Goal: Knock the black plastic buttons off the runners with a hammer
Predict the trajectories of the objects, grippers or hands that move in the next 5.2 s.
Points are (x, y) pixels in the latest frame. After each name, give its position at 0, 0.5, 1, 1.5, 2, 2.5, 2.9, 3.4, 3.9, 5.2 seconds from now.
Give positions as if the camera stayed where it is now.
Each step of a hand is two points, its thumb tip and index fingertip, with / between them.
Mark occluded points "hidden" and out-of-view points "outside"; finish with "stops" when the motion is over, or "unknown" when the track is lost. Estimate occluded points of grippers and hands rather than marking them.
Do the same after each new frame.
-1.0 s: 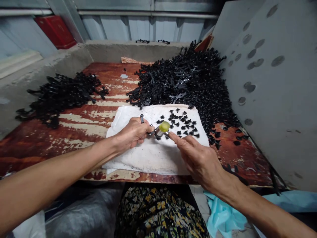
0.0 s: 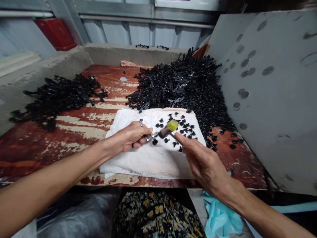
small hammer with yellow and black head: (173, 134) (180, 138) (190, 142) (190, 143) (190, 142) (187, 141) (176, 133) (183, 128) (183, 135) (198, 139)
black plastic runner with buttons: (148, 136) (150, 153) (156, 153) (156, 153) (156, 152) (153, 152) (153, 152) (153, 151) (152, 151) (164, 139)
left hand: (151, 133)/(148, 133) (159, 147)/(149, 152) (165, 146)/(154, 154) (167, 146)/(154, 154) (166, 147)/(154, 154) (162, 146)/(151, 152) (160, 145)/(150, 149) (160, 145)/(150, 150) (160, 145)/(150, 147) (168, 135)/(158, 144)
right hand: (190, 150)/(174, 135) (189, 149)/(177, 135) (195, 151)/(187, 138) (195, 150)/(186, 137) (195, 150)/(186, 137) (194, 150)/(184, 137) (192, 149)/(177, 134) (196, 151)/(185, 129) (190, 146)/(177, 133) (193, 142)/(195, 149)

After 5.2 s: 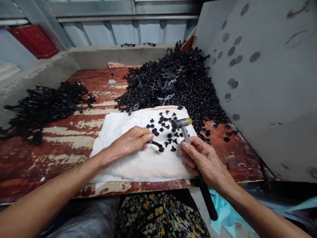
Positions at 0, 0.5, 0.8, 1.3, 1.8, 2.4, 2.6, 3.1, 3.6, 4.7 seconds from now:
small hammer with yellow and black head: (187, 138) (187, 138) (187, 137) (177, 133) (181, 135) (181, 134) (181, 135) (169, 124) (161, 127) (185, 137)
left hand: (156, 136)/(148, 147) (156, 136)/(147, 147) (157, 136)/(147, 147) (155, 137)/(145, 143) (155, 136)/(145, 144) (155, 137)/(145, 144) (155, 136)/(145, 144) (154, 136)/(143, 141) (153, 136)/(143, 142) (103, 91)/(101, 93)
right hand: (181, 142)/(185, 148) (182, 141)/(186, 148) (181, 142)/(186, 148) (182, 141)/(173, 127) (184, 142)/(177, 129) (185, 141)/(178, 130) (185, 141)/(177, 130) (181, 139)/(168, 123) (182, 140)/(164, 126) (185, 139)/(181, 134)

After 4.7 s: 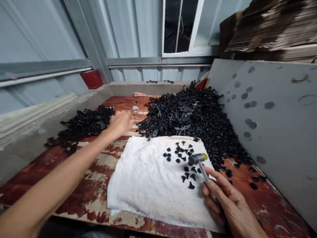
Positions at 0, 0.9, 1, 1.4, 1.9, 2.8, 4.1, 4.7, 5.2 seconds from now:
small hammer with yellow and black head: (205, 175) (205, 174) (205, 174) (207, 185) (190, 167) (182, 150) (198, 165) (211, 178) (211, 178)
black plastic runner with buttons: hidden (152, 154) (156, 165) (159, 173) (158, 161) (164, 158) (160, 152) (157, 153) (157, 155)
left hand: (134, 119)/(131, 120) (162, 143)/(157, 146) (167, 157)/(161, 158) (170, 175)/(162, 170) (165, 158)/(162, 156) (172, 157)/(167, 154) (169, 151)/(163, 149) (162, 149)/(159, 150) (162, 150)/(158, 150)
right hand: (206, 178)/(200, 169) (207, 180)/(201, 170) (206, 181)/(200, 171) (220, 200)/(206, 182) (201, 179)/(189, 165) (195, 165)/(184, 152) (207, 178)/(197, 163) (214, 187)/(209, 175) (214, 188)/(209, 176)

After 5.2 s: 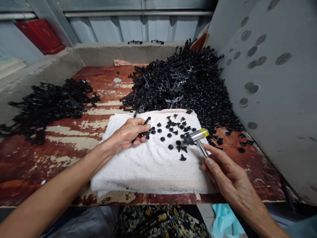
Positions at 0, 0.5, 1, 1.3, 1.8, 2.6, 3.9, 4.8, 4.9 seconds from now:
small hammer with yellow and black head: (203, 149) (203, 149) (182, 136) (162, 125) (162, 126) (169, 119) (190, 133) (195, 139) (195, 140)
black plastic runner with buttons: (144, 132) (145, 133) (148, 130) (146, 131) (146, 131) (146, 133) (149, 140) (151, 138) (152, 138)
left hand: (150, 127)/(144, 127) (150, 127)/(144, 128) (150, 126)/(146, 127) (151, 128)/(148, 127) (147, 131)/(147, 128) (148, 131)/(145, 129) (154, 132)/(153, 138) (156, 130)/(155, 138) (157, 131)/(154, 138)
right hand: (205, 159)/(200, 147) (206, 158)/(200, 146) (194, 150)/(181, 134) (180, 139)/(165, 124) (179, 140)/(165, 125) (181, 138)/(165, 119) (191, 139)/(184, 137) (197, 147)/(192, 143) (197, 147)/(191, 143)

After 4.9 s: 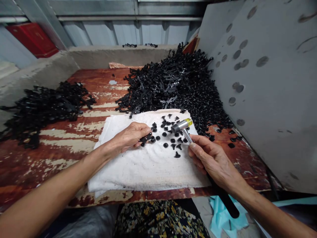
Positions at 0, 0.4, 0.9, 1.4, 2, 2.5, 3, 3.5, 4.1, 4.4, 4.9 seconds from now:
small hammer with yellow and black head: (188, 137) (186, 137) (186, 137) (186, 138) (163, 120) (165, 119) (161, 120) (170, 112) (161, 124) (162, 126) (169, 131)
black plastic runner with buttons: (147, 138) (147, 137) (148, 137) (147, 137) (146, 136) (147, 136) (146, 136) (147, 136) (146, 136) (151, 144) (150, 147)
left hand: (152, 130)/(150, 137) (153, 130)/(148, 138) (154, 130)/(147, 138) (153, 131)/(146, 138) (150, 130)/(146, 136) (152, 131)/(146, 136) (151, 131)/(146, 136) (151, 131)/(144, 136) (151, 131)/(144, 136) (158, 135)/(147, 142) (152, 140)/(149, 141)
right hand: (189, 144)/(184, 140) (188, 144)/(183, 140) (188, 144)/(183, 140) (188, 145)/(182, 141) (178, 136)/(164, 120) (181, 134)/(166, 118) (180, 135)/(165, 120) (182, 133)/(166, 116) (178, 136)/(164, 122) (164, 132)/(165, 133) (156, 140)/(161, 141)

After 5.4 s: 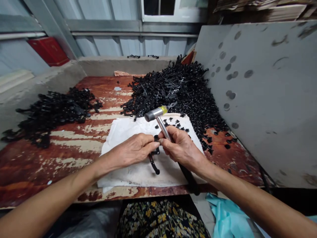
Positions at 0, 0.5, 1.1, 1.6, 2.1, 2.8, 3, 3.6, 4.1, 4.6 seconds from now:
small hammer with yellow and black head: (164, 129) (192, 139) (192, 141) (192, 142) (177, 128) (169, 131) (176, 129) (169, 134) (196, 139) (195, 143)
black plastic runner with buttons: (154, 153) (155, 144) (155, 144) (154, 145) (153, 143) (153, 145) (155, 143) (160, 148) (163, 149) (161, 151)
left hand: (159, 143)/(150, 152) (161, 138)/(154, 146) (160, 137)/(155, 145) (157, 137)/(154, 144) (156, 136)/(152, 142) (157, 138)/(152, 145) (156, 136)/(154, 143) unknown
right hand: (161, 140)/(161, 140) (185, 144)/(187, 145) (184, 146)/(187, 147) (184, 147)/(186, 148) (187, 143)/(176, 127) (187, 145)/(170, 129) (184, 142)/(173, 128) (166, 146)/(170, 143) (191, 147)/(192, 148) (192, 147)/(192, 150)

